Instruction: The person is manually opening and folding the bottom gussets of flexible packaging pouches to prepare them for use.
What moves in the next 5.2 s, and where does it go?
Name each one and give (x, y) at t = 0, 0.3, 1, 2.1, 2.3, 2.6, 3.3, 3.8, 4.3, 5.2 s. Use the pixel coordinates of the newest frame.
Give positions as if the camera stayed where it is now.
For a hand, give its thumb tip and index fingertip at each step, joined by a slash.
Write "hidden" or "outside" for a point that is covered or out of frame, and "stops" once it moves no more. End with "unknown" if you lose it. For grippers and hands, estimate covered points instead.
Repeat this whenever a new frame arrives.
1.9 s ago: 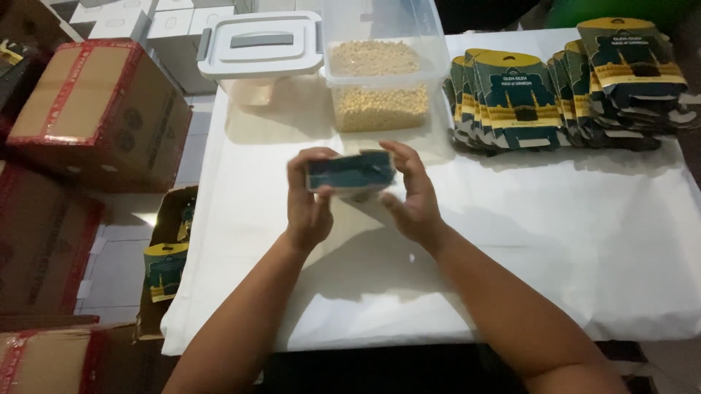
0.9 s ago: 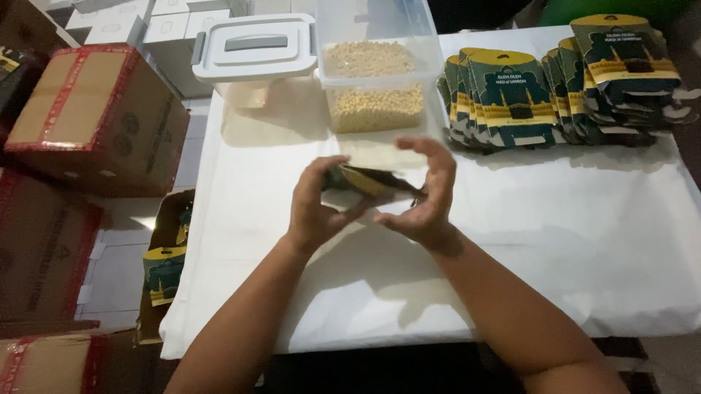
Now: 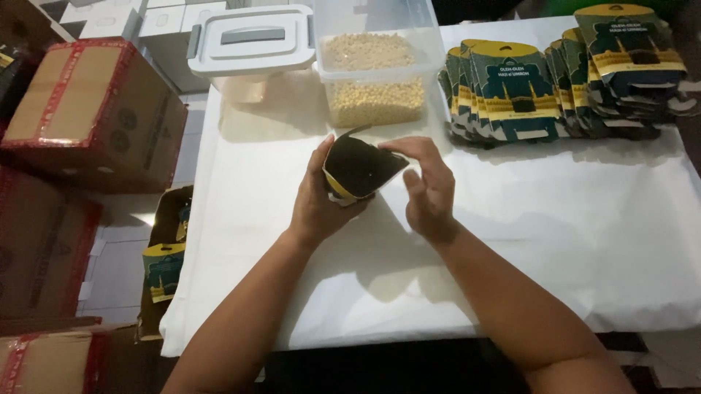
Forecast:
green and yellow printed pouch: (361, 167) (359, 168) (350, 170) (349, 172) (350, 172) (345, 168) (356, 161) (92, 208) (121, 215) (162, 226)
green and yellow printed pouch: (518, 92) (518, 92) (518, 92) (518, 92) (518, 92) (518, 92) (518, 92) hidden hidden (511, 77)
left hand: (370, 198)/(324, 133) (374, 198)/(327, 137) (320, 173)/(316, 134) (321, 167)/(323, 153) (324, 166)/(327, 153) (325, 159)/(332, 147) (349, 196)/(327, 153) (75, 228)/(59, 232) (211, 145)/(211, 139) (366, 181)/(367, 166)
right hand: (409, 170)/(384, 150) (385, 193)/(364, 163) (366, 189)/(368, 163) (361, 182)/(370, 150) (333, 195)/(339, 148) (333, 194)/(345, 145) (355, 182)/(380, 142) (347, 230)/(339, 190) (406, 225)/(403, 191) (500, 92)/(519, 84)

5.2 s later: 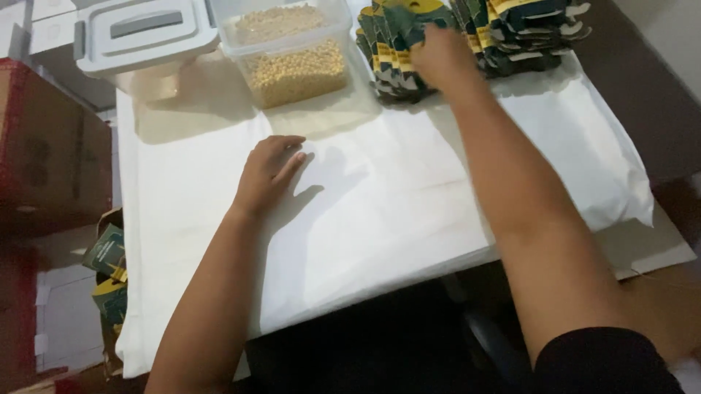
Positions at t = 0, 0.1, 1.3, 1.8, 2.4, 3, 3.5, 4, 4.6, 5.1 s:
green and yellow printed pouch: (422, 27) (412, 33) (268, 113) (260, 123) (267, 130) (249, 133) (246, 126) (252, 127) (244, 127) (275, 120)
left hand: (302, 155)/(302, 140) (298, 145)/(301, 135) (304, 173)/(244, 97) (295, 161)/(240, 104) (277, 167)/(272, 145) (233, 137)/(233, 115) (276, 182)/(281, 147) (279, 176)/(270, 163) (276, 180)/(262, 159) (270, 150)/(230, 116)
right hand: (417, 45)/(433, 35) (426, 24)/(434, 15) (303, 150)/(301, 104) (298, 143)/(341, 79) (298, 148)/(279, 141) (320, 158)/(296, 141) (296, 172)/(284, 161) (287, 162)/(286, 153) (293, 177)/(286, 160) (319, 134)/(317, 113)

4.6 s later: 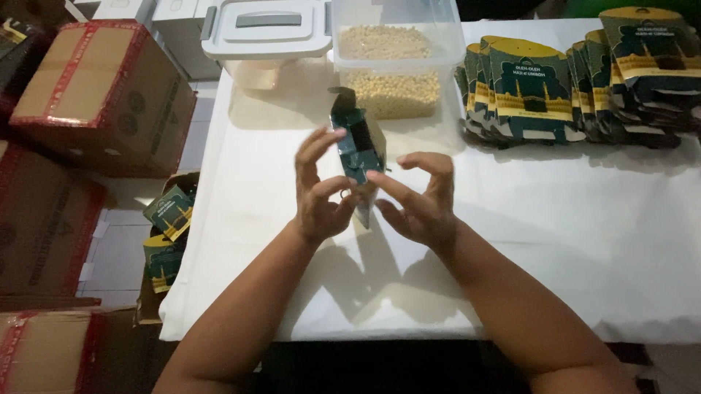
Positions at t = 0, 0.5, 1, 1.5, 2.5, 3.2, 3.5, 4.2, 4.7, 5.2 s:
green and yellow printed pouch: (357, 151) (387, 150) (393, 143) (386, 143) (370, 145) (375, 156) (380, 153) (383, 160) (370, 156) (363, 154)
left hand: (359, 201)/(352, 178) (356, 169)/(334, 131) (384, 195)/(381, 177) (377, 197)/(375, 182) (377, 194)/(365, 173) (353, 169)/(344, 152) (366, 175)/(371, 160) (378, 178)/(367, 162) (376, 171)/(371, 156) (376, 177)/(370, 168)
right hand: (373, 201)/(373, 184) (414, 169)/(418, 147) (387, 192)/(385, 180) (391, 184)/(407, 175) (377, 204)/(380, 181) (397, 168)/(399, 155) (372, 171)/(396, 130) (380, 168)/(389, 168) (385, 174)/(379, 155) (378, 169)/(376, 153)

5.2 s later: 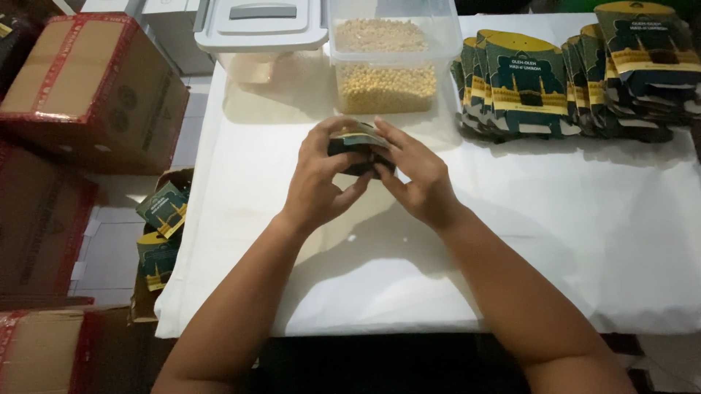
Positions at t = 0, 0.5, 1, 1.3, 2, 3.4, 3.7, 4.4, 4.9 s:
green and yellow printed pouch: (359, 149) (356, 143) (366, 135) (355, 142) (376, 175) (365, 141) (369, 160) (374, 165) (357, 92)
left hand: (373, 172)/(367, 163) (366, 166)/(354, 139) (347, 152)/(336, 132) (335, 149)/(317, 135) (370, 180)/(359, 162) (360, 184)/(320, 110) (366, 185)/(350, 143) (374, 187)/(353, 145) (327, 130)/(318, 116)
right hand: (375, 164)/(373, 147) (378, 159)/(381, 138) (392, 148)/(398, 124) (376, 170)/(403, 126) (397, 224)/(385, 159) (382, 172)/(416, 119) (379, 181)/(397, 130) (375, 184)/(395, 150) (384, 155)/(438, 99)

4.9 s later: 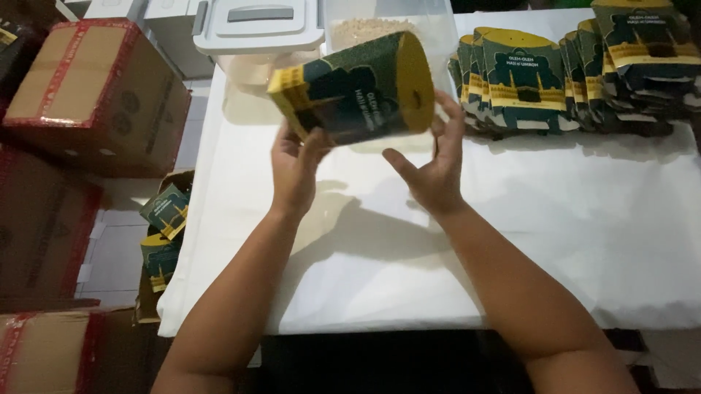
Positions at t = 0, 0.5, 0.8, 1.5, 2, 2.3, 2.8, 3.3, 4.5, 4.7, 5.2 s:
green and yellow printed pouch: (353, 91) (362, 146) (355, 150) (369, 163) (363, 157) (362, 155) (364, 155) (364, 164) (355, 166) (287, 174) (136, 202)
left hand: (323, 128)/(316, 115) (365, 164)/(320, 102) (378, 184)/(322, 107) (375, 195)/(344, 119) (335, 165)/(334, 118) (327, 156)/(331, 123) (331, 156)/(329, 138) (333, 156)/(335, 161) (350, 204)/(343, 151) (270, 215)/(262, 185) (110, 230)/(84, 232)
right hand: (381, 153)/(433, 96) (387, 152)/(395, 115) (394, 145)/(382, 129) (401, 190)/(383, 151) (382, 167)/(386, 151) (378, 167)/(384, 144) (380, 164)/(406, 133) (352, 181)/(376, 148) (361, 199)/(366, 145) (351, 222)/(347, 181) (354, 221)/(342, 184)

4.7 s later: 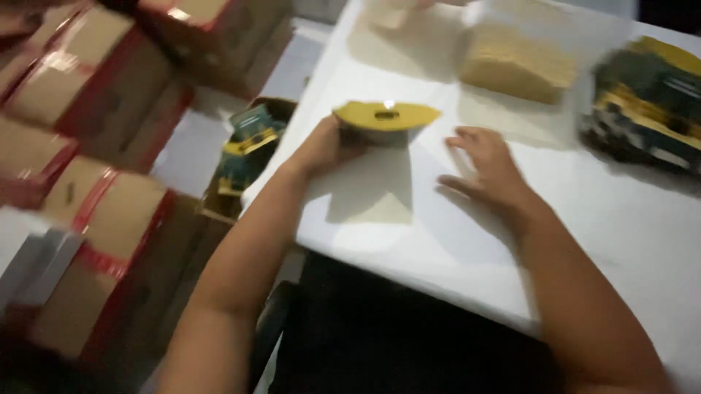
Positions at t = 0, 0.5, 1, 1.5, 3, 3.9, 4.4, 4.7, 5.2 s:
green and yellow printed pouch: (384, 121) (242, 102) (259, 135) stops
green and yellow printed pouch: (655, 104) (655, 104) (655, 104) (685, 96) (485, 73) (494, 96) (507, 121) (506, 115) (496, 109)
left hand: (365, 149)/(367, 119) (224, 114)/(198, 111) (366, 73)/(361, 51) (486, 144)/(486, 130) (461, 71)/(469, 71) (484, 148)/(471, 59) (496, 161)/(498, 97) (490, 147)/(497, 119) (480, 118)/(486, 104)
right hand: (439, 183)/(449, 143) (440, 184)/(441, 145) (453, 155)/(462, 131) (643, 95)/(688, 93) (555, 117)/(529, 99) (495, 141)/(569, 78) (501, 143)/(517, 112) (505, 138)/(504, 119) (523, 130)/(520, 118)

